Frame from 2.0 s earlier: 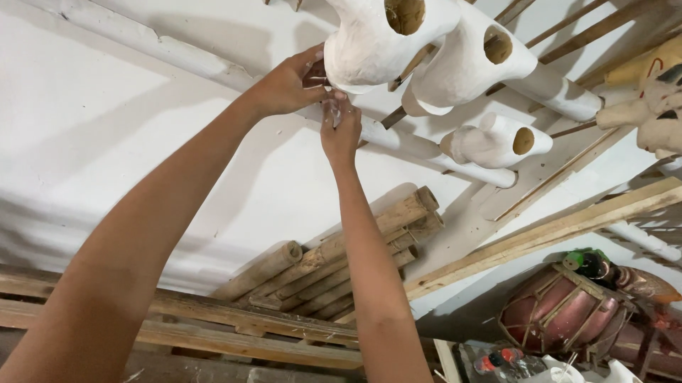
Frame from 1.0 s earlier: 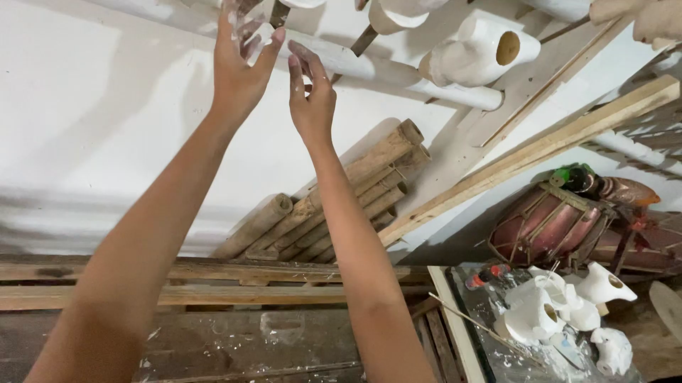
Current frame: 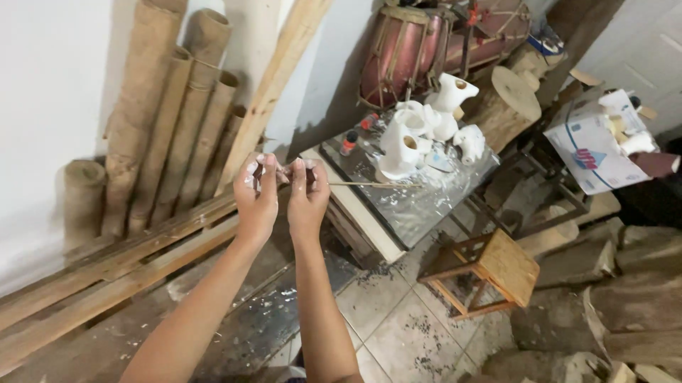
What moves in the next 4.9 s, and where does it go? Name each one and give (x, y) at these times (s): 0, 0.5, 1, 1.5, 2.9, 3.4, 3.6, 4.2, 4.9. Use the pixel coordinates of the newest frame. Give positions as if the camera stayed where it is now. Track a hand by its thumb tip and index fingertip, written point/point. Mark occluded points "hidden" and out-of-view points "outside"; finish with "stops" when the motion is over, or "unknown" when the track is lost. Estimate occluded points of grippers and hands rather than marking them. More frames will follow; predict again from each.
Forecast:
thin bamboo stick: (364, 185) (364, 185) (364, 185) (381, 182) (469, 146) stops
left hand: (271, 157)/(279, 173) (411, 194)/(413, 207) (431, 206)/(428, 202) (424, 205)/(420, 195) (448, 170)/(443, 162) (443, 167)/(439, 158) (446, 164)/(440, 155) (422, 164)/(411, 182) (422, 140)/(404, 149)
right hand: (301, 162)/(293, 171) (424, 193)/(415, 208) (437, 194)/(436, 193) (423, 190)/(420, 185) (470, 145)/(466, 143) (469, 118)/(466, 114) (463, 113)/(460, 107) (458, 125)/(455, 124) (450, 147)/(445, 147)

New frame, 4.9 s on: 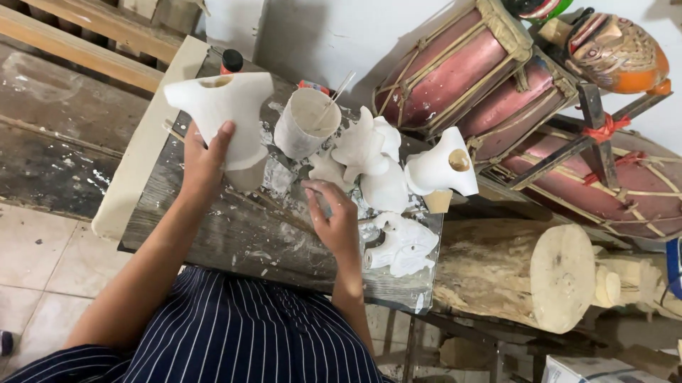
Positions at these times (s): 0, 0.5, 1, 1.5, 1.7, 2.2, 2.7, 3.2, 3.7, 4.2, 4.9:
white puppet torso with bare wooden base: (229, 122) (261, 132) (242, 143) (234, 143) (234, 139) (229, 140) (232, 134) (240, 130) (258, 128) (306, 152) (320, 163)
plastic cup of white paint: (307, 123) (307, 123) (307, 123) (304, 118) (305, 122) (283, 135) (277, 136) stops
thin paintbrush: (336, 97) (336, 97) (336, 97) (336, 97) (336, 97) (336, 97) (297, 148) (304, 150) (351, 158) (395, 192) (402, 200)
left hand: (235, 119)/(225, 116) (263, 136)/(261, 124) (246, 157)/(237, 125) (232, 159)/(220, 120) (234, 154)/(221, 112) (222, 155)/(215, 115) (230, 148)/(223, 106) (236, 143)/(230, 103) (258, 140)/(254, 99) (304, 157)/(300, 120) (326, 171)/(316, 130)
right hand: (310, 192)/(304, 187) (331, 186)/(325, 180) (343, 121)/(341, 110) (322, 127)/(329, 120) (327, 131)/(329, 125) (307, 142)/(312, 138) (293, 148)/(285, 137) (300, 151)/(293, 146) (375, 162)/(364, 156) (452, 204)/(439, 203) (460, 219)/(445, 213)

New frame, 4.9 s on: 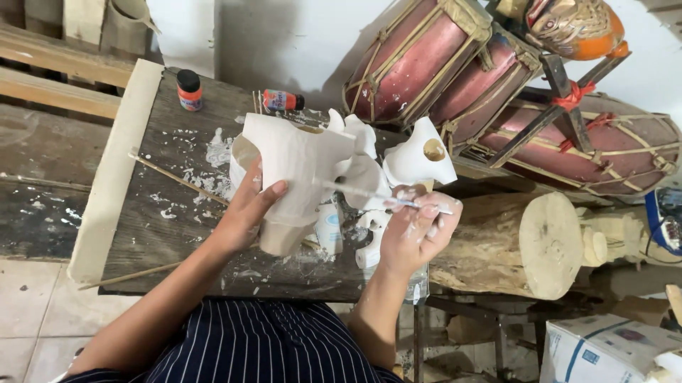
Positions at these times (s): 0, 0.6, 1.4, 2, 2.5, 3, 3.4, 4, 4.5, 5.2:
thin paintbrush: (384, 198) (381, 185) (369, 210) (366, 215) (374, 209) (367, 207) (366, 204) (363, 203) (365, 195) (371, 179)
left hand: (300, 184)/(286, 141) (298, 180)/(286, 141) (296, 174)/(285, 138) (281, 177)/(274, 150) (286, 167)/(271, 148) (279, 172)/(264, 155) (274, 165)/(261, 157) (274, 165)/(266, 150) (273, 169)/(263, 155) (276, 172)/(266, 153)
right hand: (441, 211)/(426, 206) (434, 202)/(419, 198) (429, 214)/(415, 212) (428, 218)/(412, 218) (433, 216)/(417, 214) (426, 214)/(411, 214) (425, 211)/(410, 211) (421, 210)/(406, 211) (423, 207)/(409, 204) (425, 191)/(411, 189)

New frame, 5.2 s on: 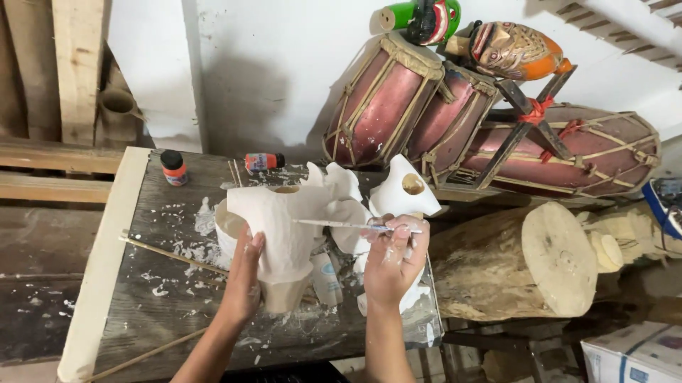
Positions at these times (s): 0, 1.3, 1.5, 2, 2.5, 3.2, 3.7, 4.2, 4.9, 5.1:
white puppet torso with bare wooden base: (281, 239) (271, 236) (266, 237) (256, 239) (206, 236) (199, 243) (203, 240) (218, 239) (242, 246) (257, 249)
thin paintbrush: (357, 226) (347, 239) (362, 226) (357, 229) (270, 200) hidden hidden (325, 205) (344, 224) (354, 207)
left hand: (257, 237)/(250, 218) (242, 227)/(244, 214) (235, 229)/(243, 220) (222, 224)/(255, 207) (166, 233)/(210, 214) (155, 244)/(192, 220) (167, 244)/(194, 214) (185, 241)/(212, 210) (195, 235)/(215, 230) (206, 252)/(220, 244)
right hand: (406, 231)/(393, 231) (394, 242)/(385, 243) (405, 237)/(393, 238) (393, 231)/(381, 232) (285, 195)/(281, 195) (247, 222)/(243, 228) (253, 226)/(248, 225) (366, 202)/(352, 204) (379, 208)/(367, 212) (391, 206)/(376, 211)

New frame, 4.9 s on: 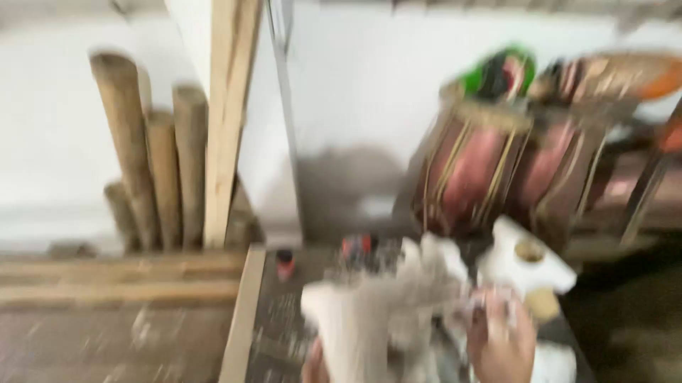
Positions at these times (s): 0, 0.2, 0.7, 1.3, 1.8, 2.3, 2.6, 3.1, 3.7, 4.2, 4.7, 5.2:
white puppet torso with bare wooden base: (350, 330) (363, 330) (362, 347) (361, 342) (364, 340) (367, 336) (363, 340) (357, 341) (357, 338) (363, 339) (370, 339) (365, 333)
thin paintbrush: (453, 304) (461, 285) (450, 296) (448, 306) (450, 304) (450, 311) (452, 303) (451, 327) (453, 314) (461, 307) (466, 303) (456, 308)
left hand: (308, 323)/(323, 314) (317, 337)/(328, 326) (322, 340)/(365, 318) (326, 334)/(370, 314) (326, 334)/(348, 311) (330, 329)/(370, 307) (319, 341)/(351, 314) (312, 335)/(349, 307) (316, 331)/(349, 301) (319, 328)/(348, 302) (332, 329)/(337, 293) (328, 328)/(343, 298)
right hand: (490, 283)/(477, 288) (505, 281)/(488, 287) (500, 292)/(482, 297) (500, 294)/(483, 300) (504, 296)/(486, 300) (501, 296)/(483, 306) (502, 300)/(486, 307) (506, 307)/(491, 314) (512, 303)/(493, 308) (520, 304)/(509, 309) (526, 302)/(509, 306) (523, 304)/(506, 313)

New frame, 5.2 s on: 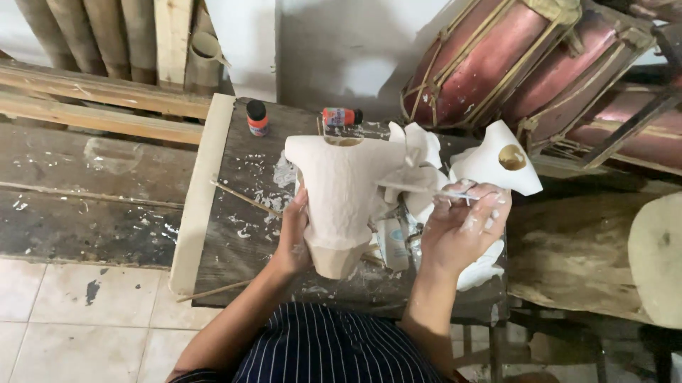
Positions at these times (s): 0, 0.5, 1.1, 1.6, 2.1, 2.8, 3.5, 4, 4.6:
white puppet torso with bare wooden base: (341, 197) (336, 201) (342, 199) (352, 195) (345, 189) (350, 176) (300, 166) (300, 170) (320, 175)
thin paintbrush: (437, 193) (431, 204) (434, 207) (427, 217) (422, 220) (432, 208) (379, 154) (421, 163) (479, 175)
left hand: (307, 183)/(324, 161) (302, 192)/(331, 176) (302, 193)/(319, 163) (322, 189)/(338, 153) (321, 185)/(326, 147) (328, 175)/(311, 148) (271, 172)/(264, 142) (266, 171)/(259, 141) (303, 172)/(273, 151)
right hand: (504, 201)/(483, 206) (485, 205)/(466, 206) (490, 199)/(470, 204) (491, 206)/(473, 213) (486, 213)/(468, 218) (501, 202)/(480, 206) (412, 143)/(395, 149) (337, 177)/(342, 176) (529, 185)/(508, 186)

